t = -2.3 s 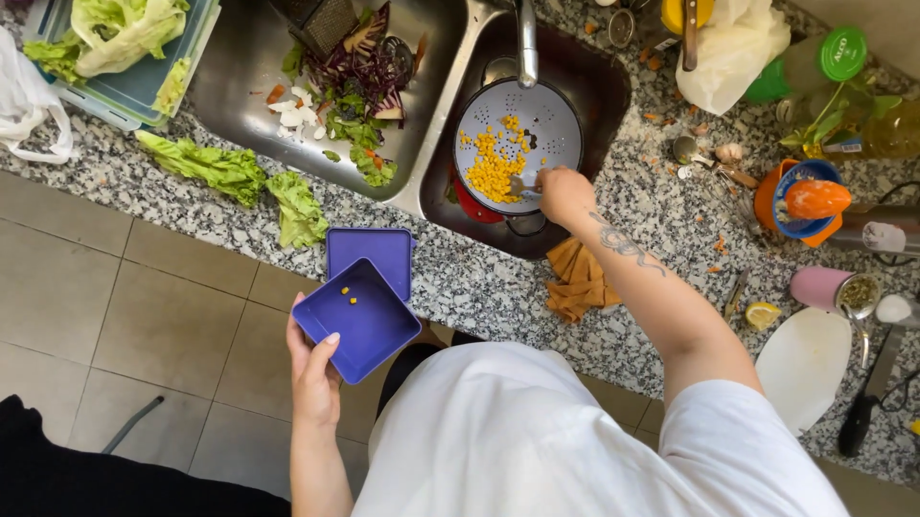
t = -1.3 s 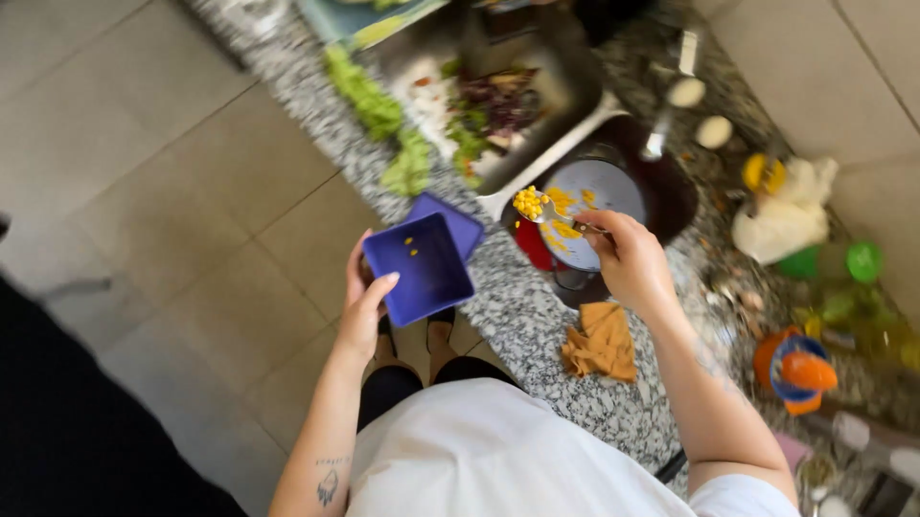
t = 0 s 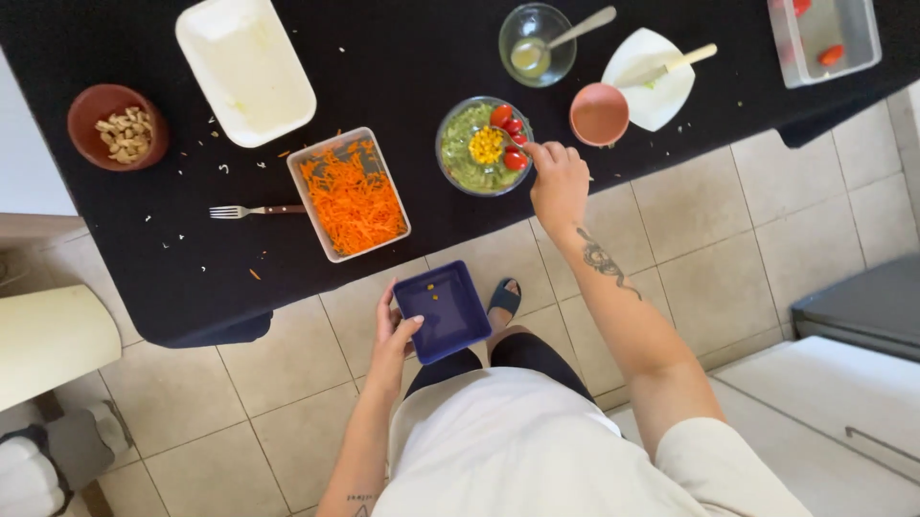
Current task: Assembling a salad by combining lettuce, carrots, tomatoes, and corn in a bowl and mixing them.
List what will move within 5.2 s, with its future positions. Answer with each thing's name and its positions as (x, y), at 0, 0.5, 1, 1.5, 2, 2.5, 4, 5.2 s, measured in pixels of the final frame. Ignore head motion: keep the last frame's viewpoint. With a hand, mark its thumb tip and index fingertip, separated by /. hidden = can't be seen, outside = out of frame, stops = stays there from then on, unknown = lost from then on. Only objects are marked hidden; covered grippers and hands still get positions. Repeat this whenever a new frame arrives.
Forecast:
purple square container: (441, 310) (434, 300) (429, 303) (433, 304) (560, 281) (708, 275) (671, 250) (668, 253)
metal spoon with wooden handle: (516, 144) (509, 150) (509, 151) (515, 147) (613, 240) (769, 262) (727, 233) (725, 233)
left hand: (423, 319)/(397, 281) (414, 308)/(388, 267) (408, 312)/(382, 269) (413, 312)/(387, 269) (536, 266)/(523, 221) (493, 146)/(496, 135) (505, 150)/(504, 149) (516, 140)/(516, 135)
right hand: (541, 165)/(526, 147) (536, 175)/(521, 161) (538, 171)/(520, 161) (536, 180)/(529, 162) (578, 272)/(581, 253) (725, 277)/(739, 284) (688, 252)/(706, 259) (689, 255)/(711, 263)

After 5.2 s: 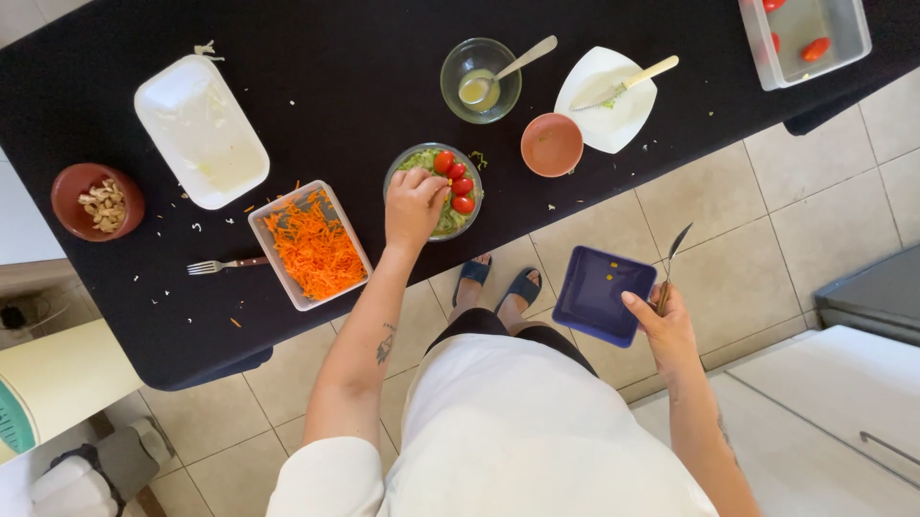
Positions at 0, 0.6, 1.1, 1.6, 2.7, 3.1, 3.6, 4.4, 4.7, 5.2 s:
purple square container: (604, 296) (605, 294) (599, 296) (618, 328) outside outside outside stops
metal spoon with wooden handle: (668, 267) (670, 267) (665, 275) (684, 326) outside outside outside stops
left hand: (448, 188)/(445, 184) (428, 194)/(425, 188) (423, 199)/(423, 190) (446, 182)/(441, 186) outside outside outside outside outside (688, 419)/(677, 406)
right hand: (627, 296)/(652, 301) (627, 294)/(650, 301) (620, 298)/(642, 307) (636, 328)/(647, 330) outside outside outside outside outside outside

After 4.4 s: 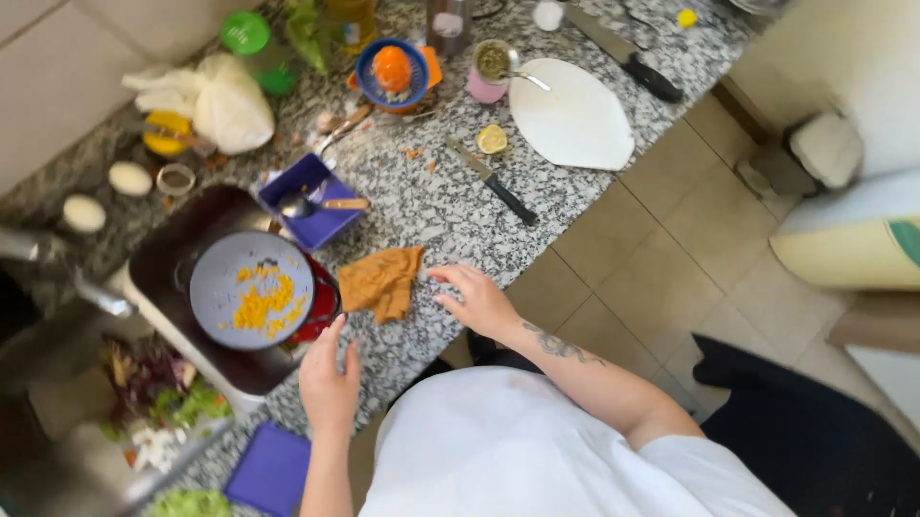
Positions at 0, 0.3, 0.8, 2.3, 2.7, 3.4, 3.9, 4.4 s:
left hand: (352, 344)/(343, 318) (363, 479)/(353, 461) outside (523, 456)/(516, 461) outside unknown
right hand: (436, 296)/(429, 272) (432, 356)/(419, 345) outside (643, 257)/(629, 232) (439, 492)/(415, 491) outside outside outside

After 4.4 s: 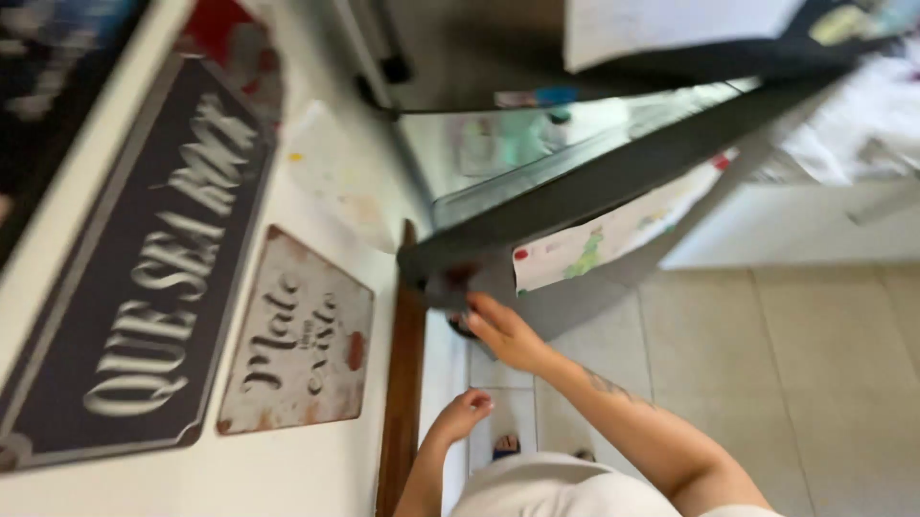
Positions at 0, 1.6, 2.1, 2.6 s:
dark gray refrigerator door: (589, 237) (918, 405) (882, 419) (719, 395)
yellow lemon: hidden hidden (736, 480) (546, 510)
left hand: (490, 407)/(488, 401) outside/(918, 468) (702, 448)/(741, 433) (514, 439)/(546, 408)
right hand: (474, 318)/(470, 301) outside outside outside

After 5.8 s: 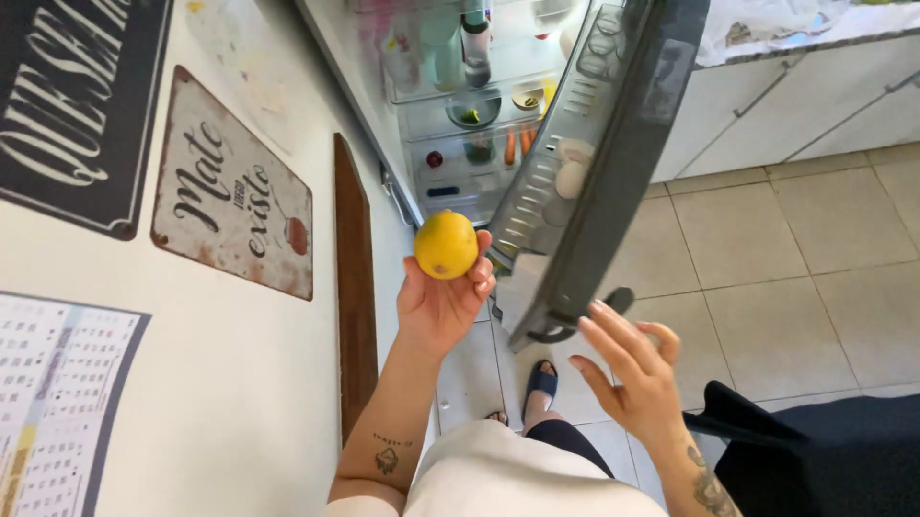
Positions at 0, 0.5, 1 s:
dark gray refrigerator door: (604, 187) (428, 154) (428, 154)
yellow lemon with green tinge: (446, 246) (758, 223) outside
left hand: (410, 261)/(462, 225) (762, 248)/(745, 190) outside
right hand: (575, 357)/(582, 324) (773, 271)/(777, 227) outside

